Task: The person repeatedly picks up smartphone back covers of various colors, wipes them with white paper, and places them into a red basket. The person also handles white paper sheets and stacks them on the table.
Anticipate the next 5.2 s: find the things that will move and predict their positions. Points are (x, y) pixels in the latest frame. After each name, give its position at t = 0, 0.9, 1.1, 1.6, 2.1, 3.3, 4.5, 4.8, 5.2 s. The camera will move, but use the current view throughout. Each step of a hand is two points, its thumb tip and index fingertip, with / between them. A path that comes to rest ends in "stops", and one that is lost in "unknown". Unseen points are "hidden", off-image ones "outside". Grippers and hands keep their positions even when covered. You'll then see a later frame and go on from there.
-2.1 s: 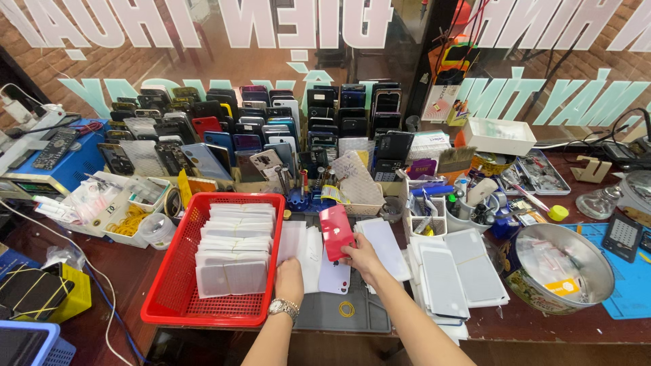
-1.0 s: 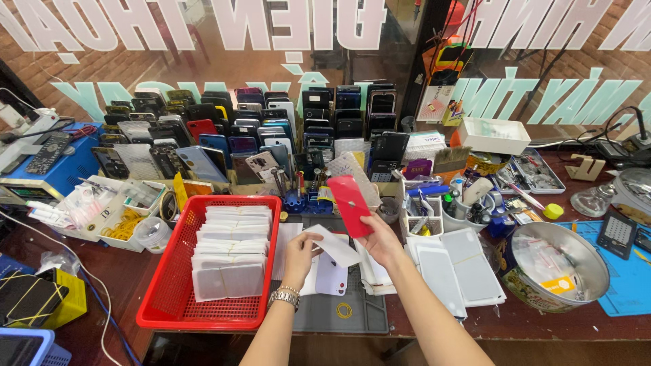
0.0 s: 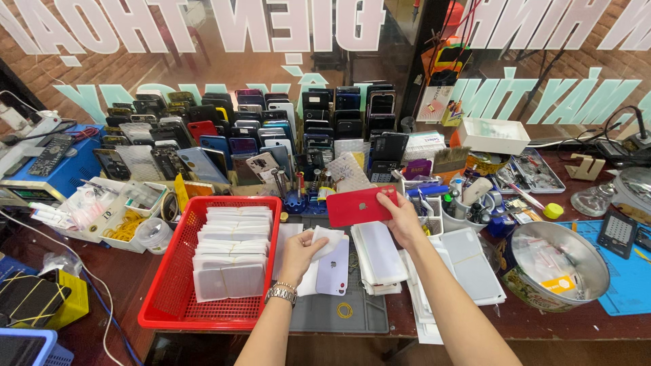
red phone back cover: (361, 206) (358, 229) (350, 237) (330, 247) (331, 267) (377, 252) stops
white paper sleeve: (323, 244) (318, 280) (320, 279) (321, 269) (330, 267) (377, 252) stops
lavender phone back cover: (333, 266) (333, 266) (333, 266) (333, 266) (333, 266) (333, 266) (346, 216) (336, 215) (350, 211)
white paper sleeve: (286, 236) (286, 236) (286, 236) (286, 236) (286, 236) (286, 236) (286, 236) (291, 241) (301, 239)
left hand: (326, 241)/(326, 239) (328, 249)/(332, 257) (332, 249)/(336, 256) (326, 237)/(331, 244) (336, 232)/(339, 237) (335, 281)/(310, 264) (305, 274)/(294, 256) (289, 274)/(290, 266) (316, 253)/(318, 248)
right hand: (382, 196)/(380, 192) (364, 210)/(361, 211) (355, 216)/(351, 217) (348, 224)/(348, 213) (345, 235)/(341, 223) (386, 246)/(385, 229) (350, 232)/(355, 222) (345, 234)/(347, 226) (372, 210)/(367, 209)

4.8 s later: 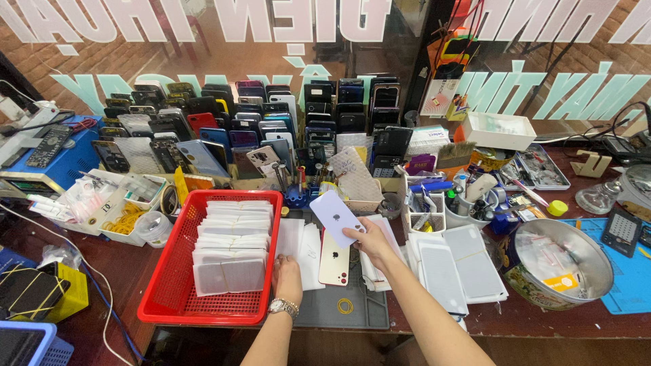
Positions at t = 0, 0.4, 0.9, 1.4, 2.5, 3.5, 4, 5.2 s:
lavender phone back cover: (337, 218) (351, 213) (349, 214) (344, 255) (341, 283) (362, 213) (358, 215) (326, 256)
white paper sleeve: (290, 240) (300, 240) (315, 239) (325, 228) (319, 238) (317, 255) (318, 255) (321, 268)
left hand: (288, 270)/(290, 263) (316, 250)/(318, 245) (306, 242)/(311, 237) (308, 227)/(309, 217) (317, 226)/(320, 227) (326, 236)/(328, 236) (325, 236)/(328, 236) (327, 223)/(333, 226)
right hand: (345, 231)/(347, 223) (373, 207)/(367, 206) (370, 194)/(361, 194) (354, 227)/(347, 229) (343, 250)/(338, 251) (377, 191)/(372, 192) (377, 192)/(372, 193) (340, 218)/(338, 204)

